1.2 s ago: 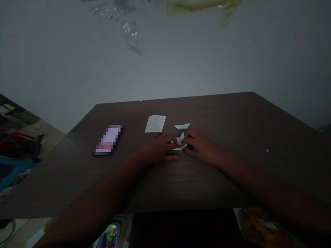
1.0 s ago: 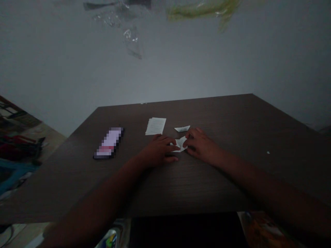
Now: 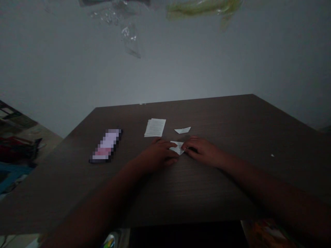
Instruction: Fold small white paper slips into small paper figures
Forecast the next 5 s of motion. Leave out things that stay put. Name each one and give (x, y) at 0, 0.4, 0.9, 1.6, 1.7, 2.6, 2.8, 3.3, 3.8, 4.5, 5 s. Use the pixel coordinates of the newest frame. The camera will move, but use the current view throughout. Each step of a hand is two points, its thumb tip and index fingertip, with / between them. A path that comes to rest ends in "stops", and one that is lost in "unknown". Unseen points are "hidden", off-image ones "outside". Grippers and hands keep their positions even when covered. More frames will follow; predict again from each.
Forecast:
left hand: (174, 160)/(178, 159) (173, 162)/(178, 160) (173, 164)/(177, 161) (174, 167)/(181, 157) (175, 167)/(181, 157) (173, 165)/(178, 155) (173, 163)/(178, 156) (172, 164)/(178, 156) (172, 163)/(177, 156) (173, 158)/(176, 157) (170, 158)/(176, 155)
right hand: (185, 150)/(181, 153) (184, 148)/(181, 151) (185, 149)/(179, 150) (183, 148)/(182, 150) (183, 147)/(182, 149) (183, 160)/(175, 152) (183, 161)/(175, 151) (182, 161)/(174, 152) (182, 161)/(174, 151) (182, 162)/(175, 151) (186, 159)/(174, 152)

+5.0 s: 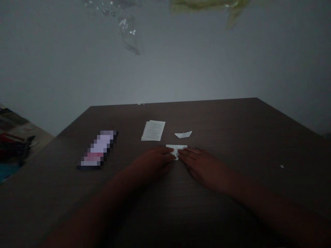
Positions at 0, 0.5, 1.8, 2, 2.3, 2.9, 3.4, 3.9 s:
left hand: (169, 164)/(175, 161) (168, 165)/(175, 162) (166, 169)/(176, 162) (167, 169)/(178, 161) (167, 169)/(178, 161) (171, 172)/(180, 162) (171, 167)/(179, 164) (169, 166)/(177, 159)
right hand: (186, 166)/(173, 158) (185, 167)/(174, 159) (192, 152)/(186, 149) (189, 153)/(183, 151) (188, 155)/(182, 153) (185, 159)/(180, 157) (190, 153)/(186, 152) unknown

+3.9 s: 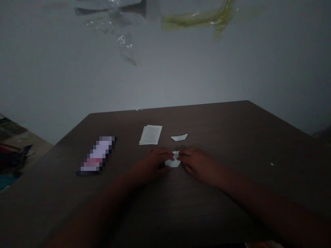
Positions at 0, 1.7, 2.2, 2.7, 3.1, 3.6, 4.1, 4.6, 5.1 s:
partly folded white paper triangle: (174, 158) (173, 163) (175, 167) stops
left hand: (167, 169)/(175, 162) (166, 173)/(169, 173) (170, 172)/(174, 171) (171, 172)/(173, 170) (173, 172)/(173, 171) (172, 174)/(172, 169) (172, 173)/(172, 169) (170, 174)/(172, 170) (169, 171)/(174, 165)

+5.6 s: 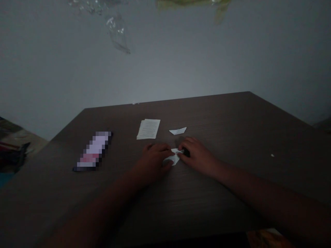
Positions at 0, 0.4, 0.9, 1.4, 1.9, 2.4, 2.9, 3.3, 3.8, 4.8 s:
right hand: (178, 154)/(178, 153) (178, 155)/(178, 153) (173, 161)/(177, 153) (179, 156)/(179, 156) (179, 155)/(179, 156) (178, 154)/(178, 156) (179, 154)/(177, 155) (177, 153)/(177, 155) (177, 154)/(177, 155) (176, 162)/(178, 155)

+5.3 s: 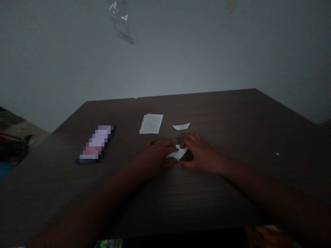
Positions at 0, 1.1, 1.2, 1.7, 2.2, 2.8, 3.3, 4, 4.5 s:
right hand: (179, 163)/(181, 151) (181, 154)/(183, 149) (182, 153)/(185, 148) (190, 145)/(190, 141) (185, 149)/(187, 145) (182, 153)/(183, 147) (179, 158)/(181, 152) (190, 143)/(189, 141) (186, 157)/(180, 159)

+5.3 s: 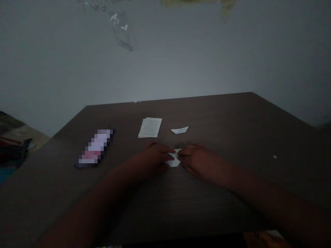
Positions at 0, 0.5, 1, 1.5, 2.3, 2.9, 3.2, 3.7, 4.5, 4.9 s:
left hand: (164, 166)/(174, 165) (162, 164)/(174, 165) (165, 165)/(169, 167) (166, 159)/(170, 163) (168, 157)/(172, 160) (168, 158)/(171, 160) (168, 162)/(171, 161) (169, 160)/(171, 161) (166, 158)/(172, 158) (168, 167)/(174, 155)
right hand: (183, 163)/(178, 167) (185, 168)/(177, 171) (182, 170)/(177, 174) (181, 171)/(181, 176) (182, 167)/(177, 173) (181, 169)/(178, 174) (182, 168)/(177, 174) (183, 165)/(174, 172) (181, 159)/(174, 160) (180, 160)/(174, 161)

